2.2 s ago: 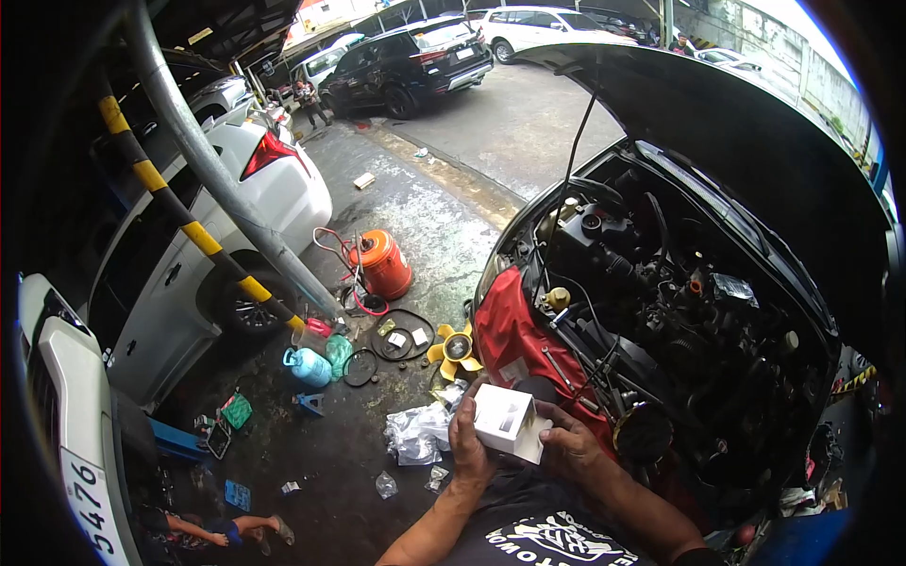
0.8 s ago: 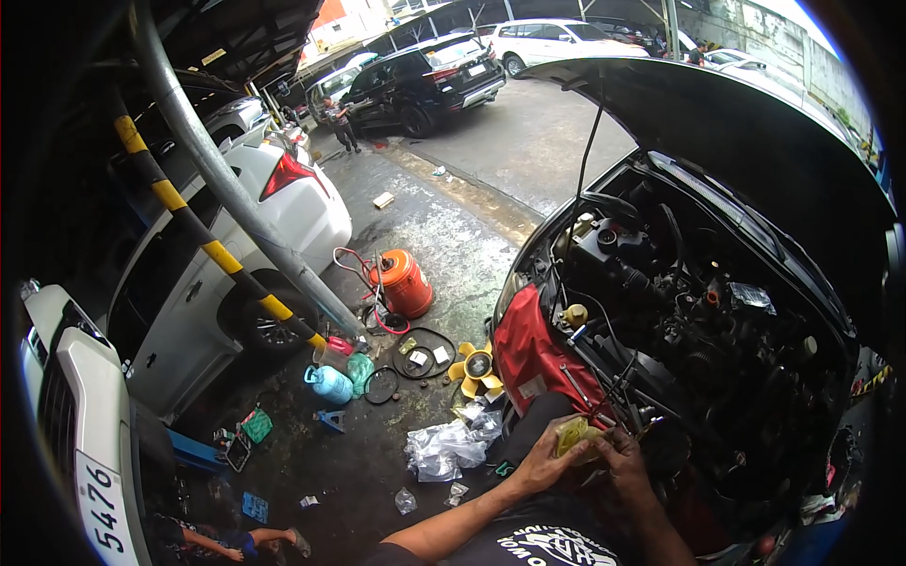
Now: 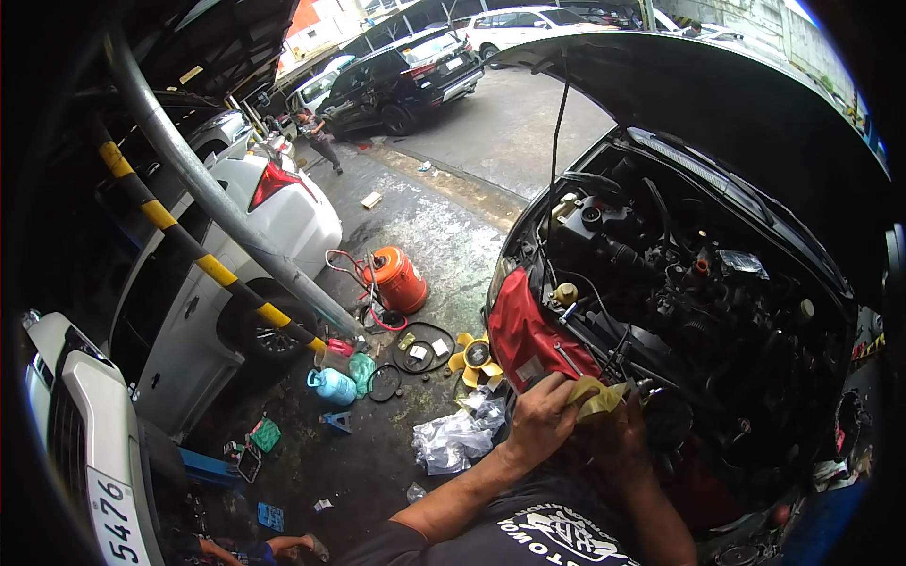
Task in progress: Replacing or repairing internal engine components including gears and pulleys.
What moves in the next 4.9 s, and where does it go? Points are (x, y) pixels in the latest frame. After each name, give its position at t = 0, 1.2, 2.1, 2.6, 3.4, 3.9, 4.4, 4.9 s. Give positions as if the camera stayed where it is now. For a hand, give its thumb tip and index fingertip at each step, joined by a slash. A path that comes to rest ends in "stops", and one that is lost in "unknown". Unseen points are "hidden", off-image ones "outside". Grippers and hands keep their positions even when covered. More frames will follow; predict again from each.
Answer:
yellow plastic bag: (597, 398) (585, 407) (628, 406) hidden hidden hidden hidden hidden
round metal pulley: hidden hidden (465, 402) (513, 413) (724, 472) (721, 468) stops
left hand: (579, 395)/(584, 385) (552, 399)/(554, 395) (453, 402)/(454, 400) (503, 407)/(506, 403) (566, 434)/(563, 425) (580, 442)/(573, 430) stops
right hand: (635, 390)/(593, 391) (607, 415)/(604, 400) (663, 400)/(651, 401) (550, 414)/(542, 405) (721, 470)/(730, 475) (712, 469)/(723, 468) (709, 470)/(738, 468) (748, 477)/(757, 491)

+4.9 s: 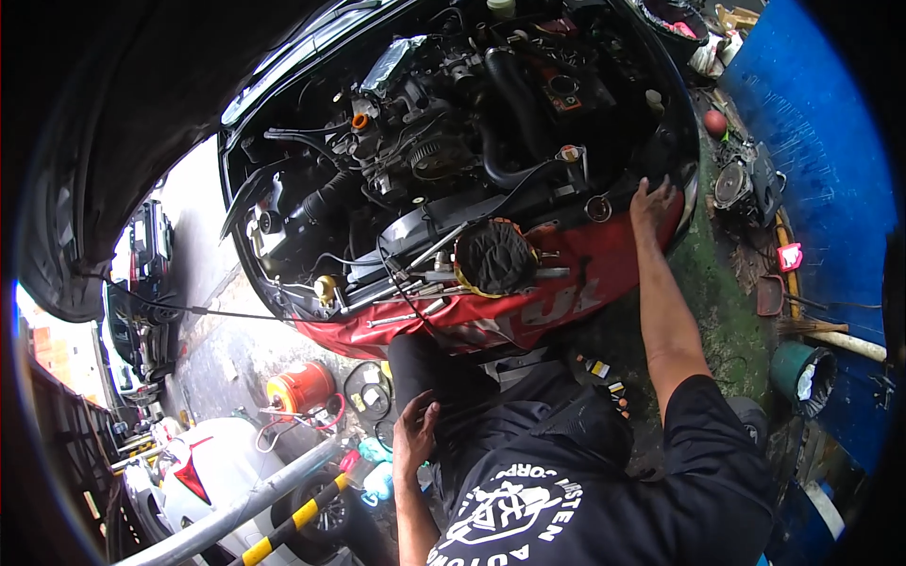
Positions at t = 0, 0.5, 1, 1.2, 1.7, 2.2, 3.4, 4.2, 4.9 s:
left hand: (436, 402)/(430, 394) (439, 305)/(435, 301) (463, 239)/(463, 238) (472, 234)/(471, 230) (435, 291)/(437, 301) (449, 136)/(445, 145) (510, 100)/(505, 101) (553, 45)/(540, 39) (533, 29)/(530, 28)

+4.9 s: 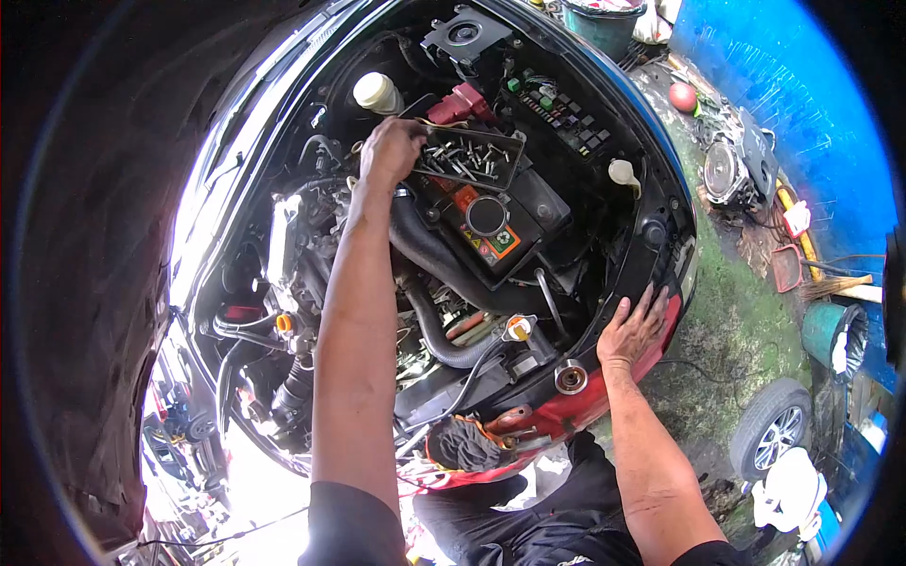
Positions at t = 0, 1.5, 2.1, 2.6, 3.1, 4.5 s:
small metal bolt: hidden (522, 336) hidden hidden (558, 382) hidden
left hand: (419, 132)/(416, 128) (538, 345)/(532, 324) (577, 392)/(572, 379) (571, 393)/(571, 360) (561, 406)/(544, 372) outside/(504, 565)

